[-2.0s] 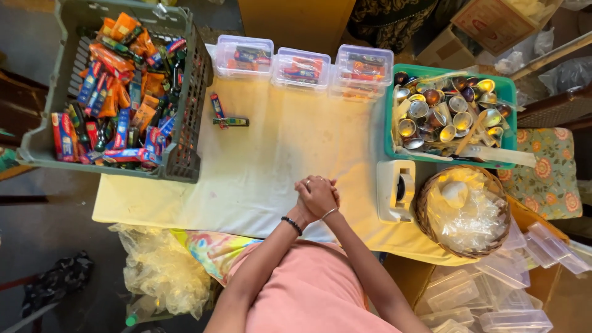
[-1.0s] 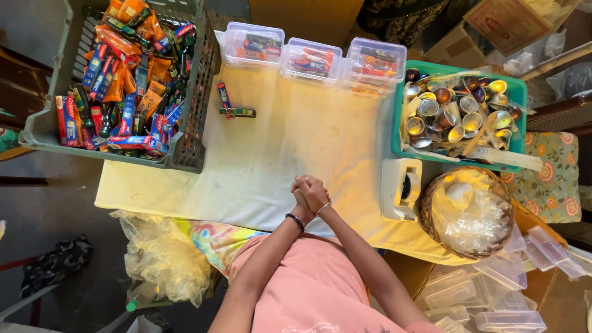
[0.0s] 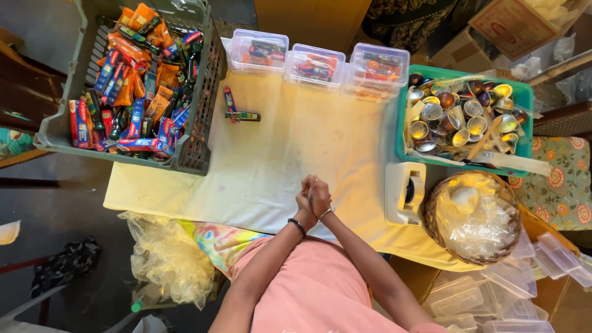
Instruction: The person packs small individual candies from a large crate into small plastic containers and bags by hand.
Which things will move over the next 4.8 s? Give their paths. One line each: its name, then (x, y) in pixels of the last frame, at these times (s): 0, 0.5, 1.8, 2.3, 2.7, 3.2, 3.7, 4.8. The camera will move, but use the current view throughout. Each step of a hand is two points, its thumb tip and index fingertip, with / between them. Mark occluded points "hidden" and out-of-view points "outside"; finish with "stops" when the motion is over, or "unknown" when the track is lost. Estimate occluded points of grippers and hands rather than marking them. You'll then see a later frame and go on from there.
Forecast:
small orange sachet: hidden (306, 187) hidden hidden hidden (314, 202) (318, 195) (354, 162)
small pale purple cloth: (311, 198) (327, 188) hidden (311, 188) (317, 191) (323, 194) (330, 197) (346, 205)
left hand: (308, 184)/(317, 186) (304, 177)/(314, 184) (302, 176)/(318, 181) (302, 178)/(305, 185) (295, 175)/(313, 180) (312, 184)/(323, 192) (321, 205)/(325, 199) (274, 194)/(275, 193)
right hand: (308, 180)/(304, 190) (342, 162)/(330, 178) (289, 201)/(285, 190) (319, 165)/(308, 188) (320, 178)/(307, 172) (316, 168)/(320, 181) (323, 183)/(323, 191) (351, 182)/(342, 191)

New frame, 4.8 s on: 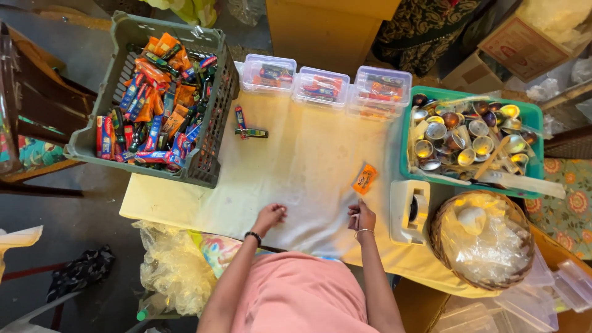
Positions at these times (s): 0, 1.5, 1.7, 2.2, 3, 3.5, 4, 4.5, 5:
small dark green bottle: (253, 132) (268, 149) (281, 161) (293, 168) (292, 165) (293, 161) (289, 166) (290, 161) (296, 163)
small pale purple cloth: (355, 220) (355, 212) (350, 212) (334, 195) (305, 166) (300, 176) (310, 169) (315, 164) (315, 162)
left hand: (283, 206)/(285, 206) (269, 171)/(260, 167) (277, 184)/(269, 179) (280, 195)/(277, 192) (292, 178)/(292, 181) (293, 178)/(293, 179) (292, 176)/(293, 178) (295, 177)/(294, 177) (301, 184)/(299, 177)
right hand: (361, 198)/(351, 206) (359, 198)/(351, 205) (354, 199)/(347, 206) (281, 190)/(280, 178) (305, 181)/(304, 158) (298, 177)/(300, 168) (306, 170)/(307, 167) (310, 170)/(310, 160) (314, 162)/(314, 160)

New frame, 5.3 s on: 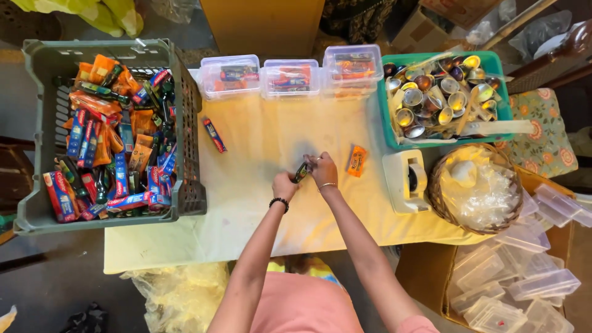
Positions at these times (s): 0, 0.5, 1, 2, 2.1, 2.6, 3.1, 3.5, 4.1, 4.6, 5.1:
small dark green bottle: (301, 173) (310, 173) (307, 170) (314, 175) stops
small pale purple cloth: (311, 162) (302, 182) (300, 180) (326, 181) (320, 181) (325, 191) (317, 195) stops
left hand: (299, 181)/(295, 178) (296, 179)/(295, 180) (298, 186)/(294, 182) (301, 186)/(303, 188) (302, 187)/(304, 189) (300, 186)/(303, 187) stops
right hand: (309, 161)/(308, 157) (301, 186)/(296, 180) (300, 182)/(298, 175) (328, 177)/(331, 172) (322, 176)/(325, 177) (322, 188)/(323, 186) (317, 198)/(313, 188) (317, 201)/(313, 193) (318, 199)/(317, 193) (314, 195)/(316, 190) (315, 191)/(317, 186)

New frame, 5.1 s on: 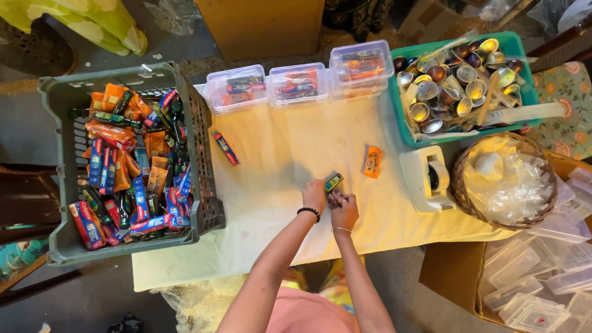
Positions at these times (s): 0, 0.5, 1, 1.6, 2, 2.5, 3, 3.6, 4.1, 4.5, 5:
small dark green bottle: (331, 183) (330, 188) (331, 184) (334, 200) (330, 191) (324, 196) (321, 200) (325, 211) (321, 216) (315, 217) (314, 219)
small pale purple cloth: (335, 199) (343, 185) (342, 174) (354, 177) (326, 195) (332, 190) (337, 193) (326, 211) (317, 212) stops
left hand: (319, 190)/(320, 189) (317, 196)/(321, 197) (319, 194)/(321, 195) (315, 202)/(318, 197) (319, 201)/(316, 200) (316, 202)/(316, 201) (317, 207)/(310, 203) (314, 210)/(318, 213) (314, 214)/(310, 205) (307, 211)/(314, 218) (311, 218)/(311, 215)
right hand: (332, 197)/(334, 192) (344, 187)/(343, 183) (341, 179)/(338, 172) (358, 176)/(359, 168) (328, 198)/(321, 189) (329, 196)/(322, 189) (335, 193)/(332, 185) (328, 214)/(323, 207) (320, 218)/(313, 211) stops

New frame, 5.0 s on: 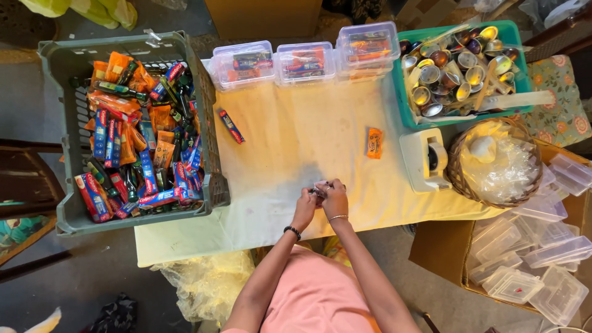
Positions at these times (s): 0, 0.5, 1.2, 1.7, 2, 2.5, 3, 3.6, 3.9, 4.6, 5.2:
small dark green bottle: (316, 193) (319, 193) (324, 177) (336, 190) (349, 191) (357, 194) (364, 197) (350, 190) (365, 196) (364, 195) (365, 188)
small pale purple cloth: (321, 187) (321, 190) (344, 182) (376, 144) (360, 177) (366, 195) (370, 197) (363, 178) (371, 185) (389, 199) (379, 184)
left hand: (314, 192)/(314, 190) (313, 187)/(316, 194) (314, 173)/(311, 170) (346, 190)/(341, 182) (363, 196)/(360, 186) (370, 211)/(363, 209) (355, 191)/(355, 192) (349, 195)/(348, 193) (372, 210)/(365, 207) (356, 191)/(355, 194) (358, 188)/(358, 189)
right hand: (321, 192)/(317, 184) (320, 191)/(317, 185) (348, 179)/(348, 173) (381, 157)/(383, 155) (381, 194)/(375, 189) (367, 190)/(368, 187) (361, 194)/(361, 199) (389, 201)/(366, 186) (367, 187)/(367, 185) (371, 196)/(377, 203) (380, 186)/(370, 184)

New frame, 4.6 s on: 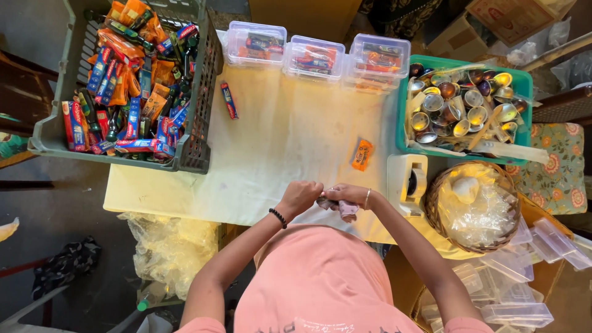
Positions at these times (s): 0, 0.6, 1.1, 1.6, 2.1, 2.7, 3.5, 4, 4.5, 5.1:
small dark green bottle: (323, 197) (326, 190) (335, 189) (327, 190) (374, 121) stops
small red and blue toothpaste pack: (228, 100) (228, 100) (228, 100) (228, 100) (228, 100) (269, 145) (324, 186) (297, 168) (285, 168) (269, 168)
small pale purple cloth: (340, 206) (337, 189) (346, 189) (337, 178) (357, 188) (343, 183) (327, 162) (302, 186) (283, 153) (290, 176)
left hand: (315, 190)/(312, 193) (317, 188)/(317, 189) (340, 209)/(336, 206) (330, 199)/(326, 194) (262, 132)/(251, 109) (274, 174)/(270, 155) (326, 171)/(336, 175) (293, 164)/(303, 164) (282, 165)/(295, 168) (269, 161)/(276, 159)
right hand: (323, 198)/(329, 206) (337, 191)/(329, 187) (347, 176)/(342, 171) (328, 171)/(336, 180) (364, 170)/(361, 169) (337, 183)/(338, 177) (325, 168)/(322, 159) (303, 189)/(305, 168) (286, 163)/(285, 149) (294, 168)/(295, 160)

